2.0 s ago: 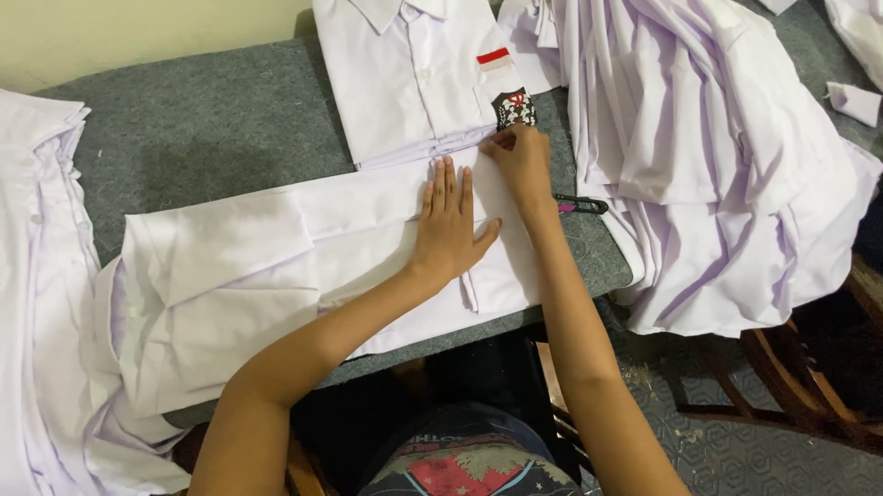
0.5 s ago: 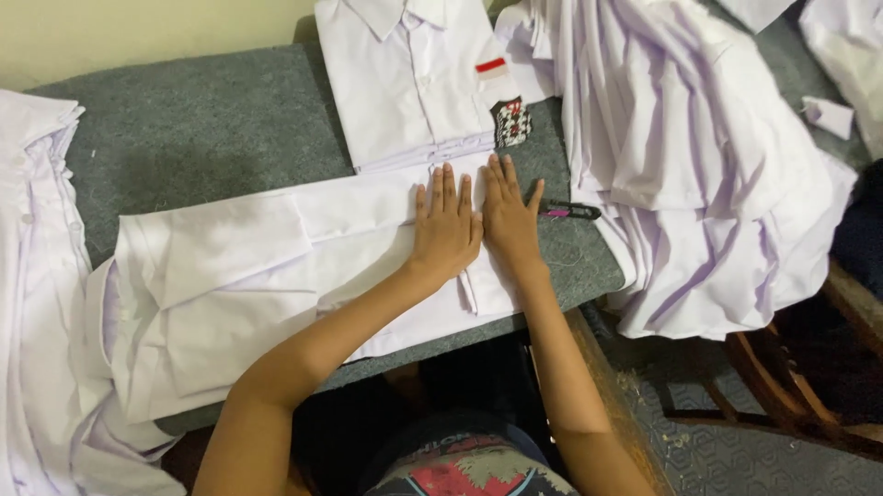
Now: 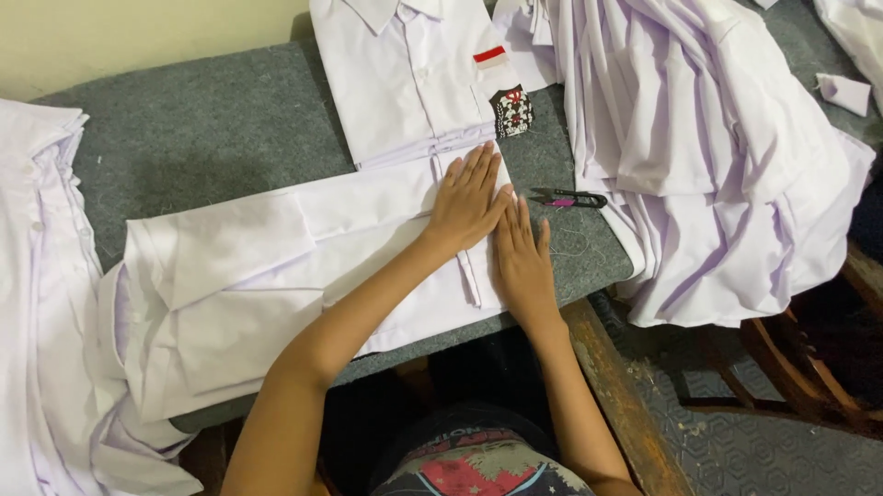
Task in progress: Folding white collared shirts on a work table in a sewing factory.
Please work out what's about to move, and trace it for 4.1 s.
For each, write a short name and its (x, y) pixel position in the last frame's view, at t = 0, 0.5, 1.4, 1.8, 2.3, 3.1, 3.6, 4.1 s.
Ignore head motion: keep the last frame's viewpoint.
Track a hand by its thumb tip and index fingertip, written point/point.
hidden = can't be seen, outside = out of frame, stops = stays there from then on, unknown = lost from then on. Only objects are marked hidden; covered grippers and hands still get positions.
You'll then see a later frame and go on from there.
left hand: (509, 192)/(497, 155) (510, 197)/(497, 156) (498, 192)/(503, 154) (515, 203)/(518, 172) (512, 204)/(505, 159) (515, 182)/(522, 149) (511, 185)/(522, 150) (495, 188)/(505, 167)
right hand: (499, 251)/(498, 206) (497, 295)/(505, 257) (481, 326)/(474, 298) (496, 293)/(493, 259) (483, 320)/(474, 282) (472, 264)/(475, 227) (476, 331)/(480, 286) (517, 289)/(546, 279)

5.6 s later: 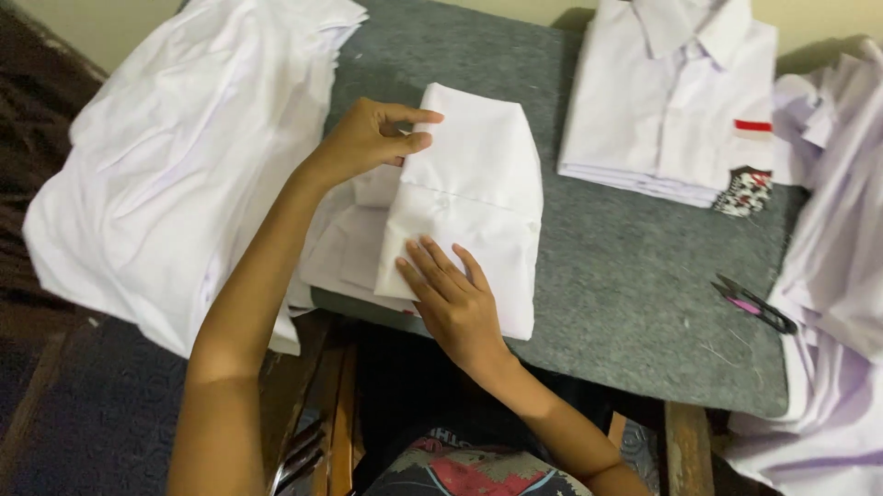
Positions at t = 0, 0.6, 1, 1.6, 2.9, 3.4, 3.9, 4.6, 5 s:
white collared shirt with crest patch: (453, 220) (414, 219) (413, 220) (414, 222) (453, 224) (480, 246) stops
left hand: (426, 141)/(433, 118) (355, 147)/(363, 115) (346, 146)/(356, 118) (340, 153)/(344, 123) (348, 217)/(321, 202) (398, 175)/(389, 148) (364, 256)/(375, 257) (390, 318)/(363, 302) (390, 322)/(375, 310)
right hand: (409, 288)/(396, 261) (341, 276)/(320, 251) (332, 276)/(311, 252) (318, 285)/(307, 256) (546, 230)/(558, 225) (536, 329)/(545, 307) (581, 298)/(584, 302) (566, 291)/(575, 303) (568, 294)/(573, 305)

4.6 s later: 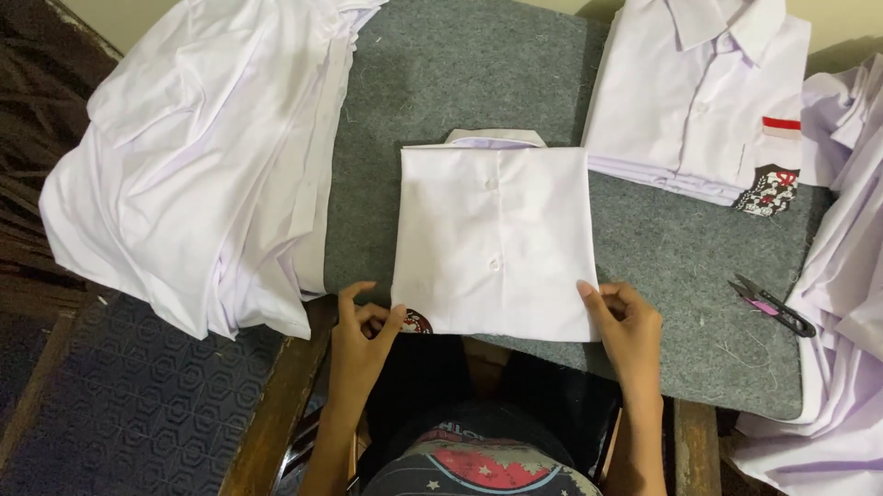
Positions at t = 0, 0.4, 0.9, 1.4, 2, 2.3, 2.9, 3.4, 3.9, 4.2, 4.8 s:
left hand: (402, 306)/(375, 289) (402, 310)/(387, 298) (466, 213)/(460, 172) (470, 212)/(449, 167) (490, 196)/(476, 151) (486, 193)/(481, 151) (482, 189)/(481, 147) (499, 187)/(508, 152) (509, 192)/(524, 164) stops
right hand: (580, 286)/(588, 298) (582, 288)/(586, 300) (475, 205)/(486, 169) (521, 195)/(535, 160) (500, 194)/(516, 157) (512, 194)/(521, 161) (518, 213)/(522, 167) (532, 257)/(537, 213) (476, 275)/(495, 236) (486, 289)/(504, 247) (566, 288)/(587, 255)

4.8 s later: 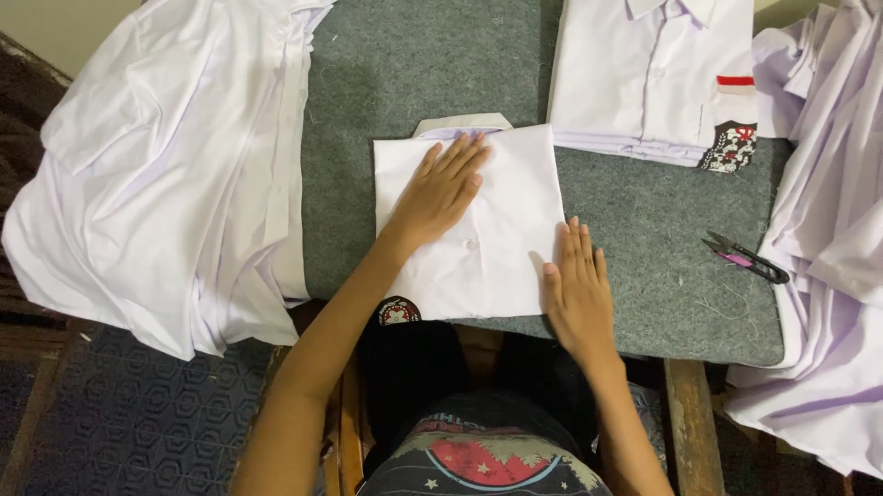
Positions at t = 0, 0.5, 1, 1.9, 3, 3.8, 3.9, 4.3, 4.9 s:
white collared shirt with crest patch: (469, 222) (473, 224) (513, 202) (523, 207) (520, 206) (524, 203) (526, 203) (525, 204) (518, 207)
left hand: (480, 180)/(491, 151) (385, 180)/(368, 180) (443, 143)/(431, 126) (477, 267)/(468, 223) (417, 280)/(416, 279) (489, 238)/(500, 229) (492, 233)/(497, 209) (483, 231)/(490, 196) (478, 167)/(461, 133)
right hand: (545, 263)/(563, 229) (535, 159)/(555, 170) (601, 153)/(634, 139) (445, 179)/(438, 146) (447, 177)/(438, 146) (497, 243)/(492, 204) (510, 247)/(515, 211) (584, 239)/(590, 203) (606, 151)/(599, 167)

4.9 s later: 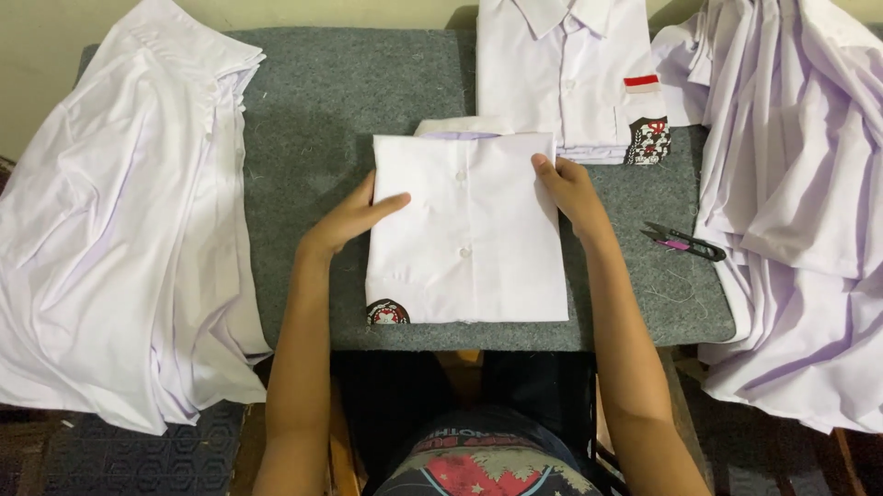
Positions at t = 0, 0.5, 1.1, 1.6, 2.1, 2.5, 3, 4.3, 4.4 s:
white collared shirt with crest patch: (466, 226) (439, 223) (451, 232) (471, 248) stops
left hand: (411, 197)/(396, 167) (415, 175)/(410, 139) (545, 187)/(534, 165) (515, 296)/(531, 277) (381, 315)/(382, 307) (385, 323)/(371, 314) (389, 329)/(370, 298) (472, 276)/(485, 243) (471, 276)/(485, 243)
right hand: (543, 159)/(541, 174) (488, 236)/(481, 216) (512, 232)/(484, 216) (572, 255)/(563, 243) (562, 287)/(560, 274) (563, 314)/(574, 297) (563, 310)/(574, 288) (510, 341)/(519, 343) (506, 315)/(502, 280)

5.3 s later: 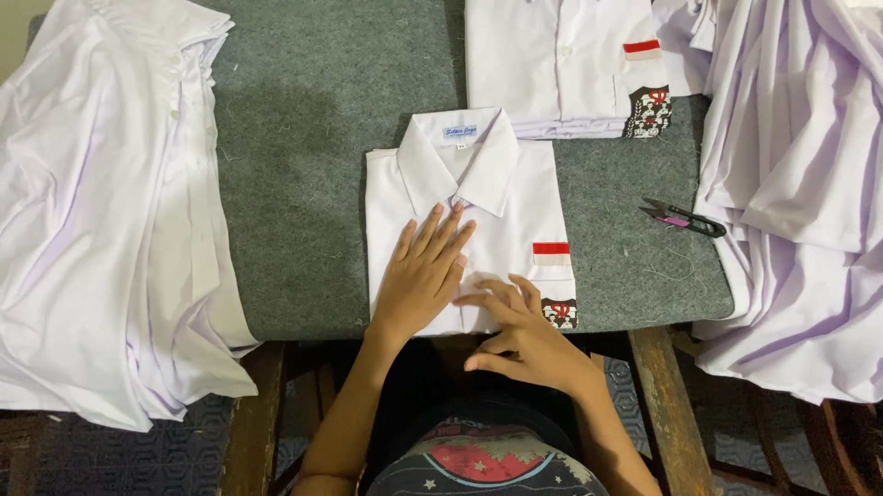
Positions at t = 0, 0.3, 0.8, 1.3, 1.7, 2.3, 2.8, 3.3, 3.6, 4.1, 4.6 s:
left hand: (460, 259)/(476, 223) (431, 242)/(443, 203) (410, 216)/(390, 178) (375, 155)/(366, 173) (404, 153)/(387, 126) (458, 168)/(440, 126) (458, 204)/(449, 156) (460, 201)/(448, 156) (461, 202)/(449, 157) (450, 216)/(433, 173) (436, 252)/(420, 207)
right hand: (457, 371)/(472, 362) (489, 277)/(478, 248) (499, 221)/(505, 195) (547, 139)/(556, 145) (514, 138)/(513, 121) (462, 153)/(471, 119) (463, 203)/(464, 166) (549, 218)/(563, 192) (506, 219)/(503, 186) (504, 196)/(512, 167) (483, 247)/(478, 203)

